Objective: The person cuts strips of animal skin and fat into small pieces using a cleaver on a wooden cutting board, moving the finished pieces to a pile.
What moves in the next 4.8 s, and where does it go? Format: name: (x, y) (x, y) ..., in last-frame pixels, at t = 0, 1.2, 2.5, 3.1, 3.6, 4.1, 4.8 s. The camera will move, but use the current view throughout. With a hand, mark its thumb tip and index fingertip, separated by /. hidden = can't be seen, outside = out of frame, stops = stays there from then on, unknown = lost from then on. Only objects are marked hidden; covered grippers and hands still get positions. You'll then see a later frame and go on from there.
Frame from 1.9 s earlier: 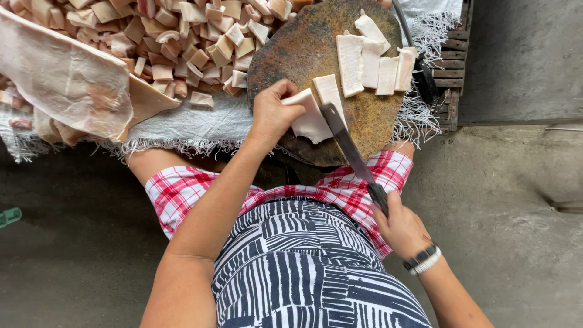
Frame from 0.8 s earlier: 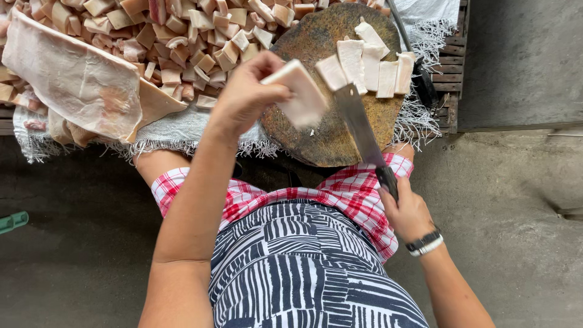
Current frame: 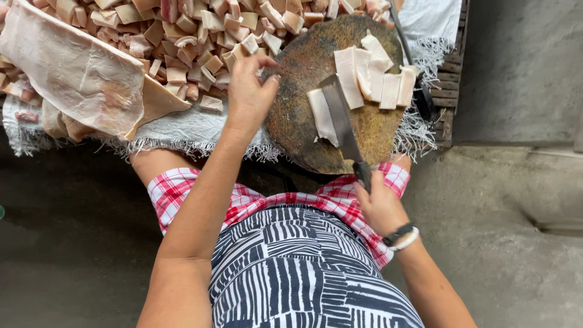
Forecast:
steel cleaver with black handle: (343, 123) (350, 139) (362, 93) (364, 78) (353, 117) (345, 117) (334, 126)
wide piece of pork skin: (322, 116) (321, 116) (300, 114) (321, 111) (313, 113) (312, 111) (307, 115)
left hand: (279, 77)/(275, 62) (312, 111)/(307, 102) (312, 115)/(320, 91) (306, 125)/(304, 114) (305, 125)/(302, 116) (302, 120)/(299, 111) (300, 124)/(297, 111)
right hand: (356, 181)/(370, 179) (371, 199)/(381, 193) (373, 159)/(382, 159) (370, 164)/(380, 160) (371, 184)/(384, 181) (365, 181)/(380, 176) (358, 188)/(365, 187)

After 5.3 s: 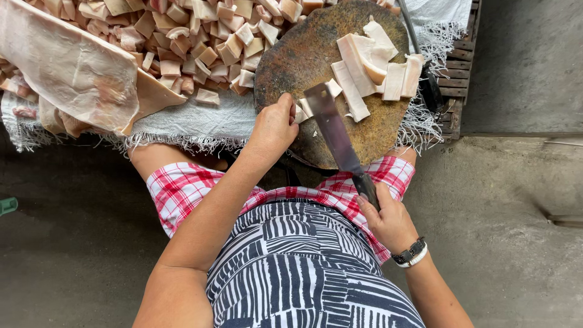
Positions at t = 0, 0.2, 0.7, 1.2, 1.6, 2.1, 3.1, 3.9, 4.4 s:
steel cleaver with black handle: (336, 135) (334, 141) (339, 112) (395, 104) (408, 102) (373, 113) (362, 128) (375, 86) (379, 91)
long narrow pork skin strip: (351, 91) (351, 91) (351, 91) (351, 91) (366, 87) (350, 96) (321, 99) (315, 98) (328, 100)
left hand: (293, 124)/(291, 112) (292, 124)/(291, 114) (311, 124)/(309, 106) (295, 51)/(303, 47) (342, 85)/(346, 55) (338, 104)/(334, 89) (309, 105)/(302, 99) (307, 104)/(298, 96) (322, 106)/(324, 98)
right hand: (360, 199)/(370, 197) (363, 203)/(377, 198) (359, 182)/(368, 180) (392, 181)/(397, 181) (398, 181)/(403, 185) (377, 183)/(382, 185) (375, 185)/(390, 183) (374, 177)/(384, 177) (385, 177)/(391, 175)

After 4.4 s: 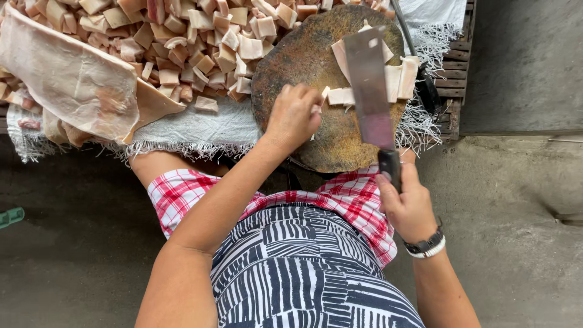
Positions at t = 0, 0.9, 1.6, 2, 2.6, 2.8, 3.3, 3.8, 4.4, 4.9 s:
steel cleaver with black handle: (372, 96) (421, 98) (441, 78) (386, 91) (384, 84) (327, 123) (348, 107) (335, 126) (411, 77) (442, 85)
long tapered pork skin strip: (341, 57) (363, 84) (312, 103) (308, 106) (307, 106) (301, 112) (321, 105) (316, 109) hidden hidden
left hand: (316, 111)/(318, 103) (340, 79)/(344, 71) (299, 105)/(293, 98) (299, 103)/(296, 96) (295, 103)/(289, 96) (290, 106)/(282, 98) (309, 104)/(314, 97) (285, 92)/(285, 87) (344, 108)/(341, 89) (337, 28)/(348, 19)
right hand: (380, 181)/(387, 179) (401, 181)/(408, 185) (386, 178)/(398, 176) (382, 184)/(392, 178) (365, 178)/(377, 172) (345, 182)/(361, 178) (362, 176)/(374, 175) (359, 185)/(373, 181) (398, 169)/(405, 171) (416, 171)/(422, 174)

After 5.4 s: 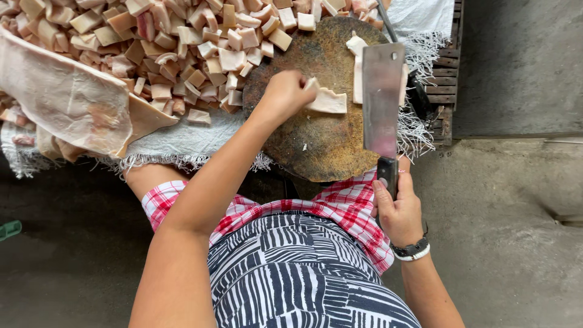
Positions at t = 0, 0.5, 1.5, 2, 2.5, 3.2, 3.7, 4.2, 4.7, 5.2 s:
steel cleaver with black handle: (383, 107) (404, 74) (360, 107) (328, 118) (356, 115) (329, 127) (418, 92) (440, 61) (435, 79) (412, 98)
long rectangular pork skin strip: (325, 99) (310, 102) (301, 108) (300, 107) (318, 109) (305, 112) hidden hidden hidden hidden
notched pork skin strip: (356, 46) (356, 46) (356, 46) (356, 46) (356, 46) (356, 46) (356, 46) (356, 46) (362, 53) (360, 61)
left hand: (314, 92)/(305, 90) (290, 111)/(285, 99) (292, 109)/(287, 96) (298, 115)/(289, 98) (314, 111)/(311, 90) (295, 106)/(293, 91) (347, 112)/(352, 97) (321, 5)/outside (339, 66)/(342, 62) (360, 71)/(348, 58)
right hand: (377, 185)/(383, 185) (385, 171)/(395, 170) (371, 184)/(381, 171) (347, 185)/(359, 180) (364, 182)/(373, 183) (353, 187)/(368, 183) (397, 179)/(404, 179) (414, 153)/(420, 156) (408, 162)/(413, 165) (393, 179)/(400, 183)

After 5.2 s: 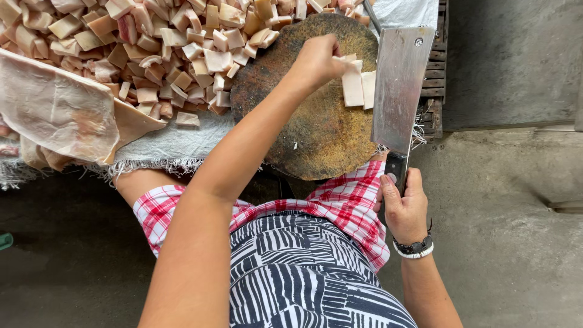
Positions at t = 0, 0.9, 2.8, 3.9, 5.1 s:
steel cleaver with black handle: (400, 96) (366, 108) (441, 92) (366, 99) (326, 122)
notched pork skin strip: (345, 60) (313, 113) hidden hidden hidden
rectangular pork skin strip: (353, 85) (353, 85) (353, 85) (311, 102) (301, 108)
left hand: (348, 69)/(336, 57) (307, 117)/(305, 101) (280, 11)/(289, 5) (297, 107)/(293, 96) (297, 106)/(294, 96)
right hand: (384, 179)/(391, 182) (364, 185)/(369, 180) (409, 178)/(418, 181) (364, 177)/(376, 166) (343, 184)/(359, 180)

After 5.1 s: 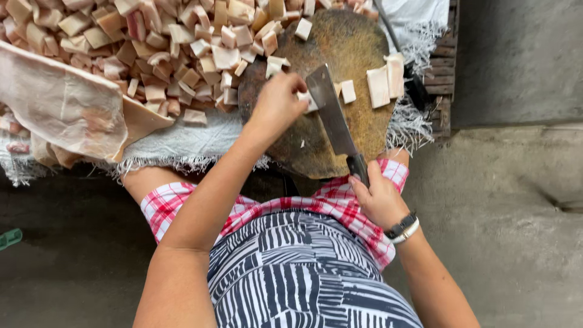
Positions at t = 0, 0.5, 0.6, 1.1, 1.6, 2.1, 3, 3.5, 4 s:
steel cleaver with black handle: (332, 116) (452, 65) (460, 70) (488, 70) (471, 76) (400, 63) (326, 110) (401, 72) (502, 65)
short pork skin strip: (378, 87) (378, 87) (378, 87) (378, 87) (385, 92) (318, 88) (304, 93) hidden hidden
left hand: (303, 101)/(301, 91) (357, 91)/(358, 87) (329, 48)/(329, 44) (320, 12)/outside (383, 89)/(378, 78) (306, 98)/(301, 83) (301, 105)/(298, 89) (329, 82)/(338, 71) unknown
right hand: (350, 177)/(366, 173) (422, 165)/(432, 166) (430, 166)/(440, 167) (446, 161)/(456, 163) (435, 169)/(444, 171) (387, 160)/(399, 157) (346, 170)/(359, 165) (398, 163)/(407, 161) (459, 158)/(470, 158)

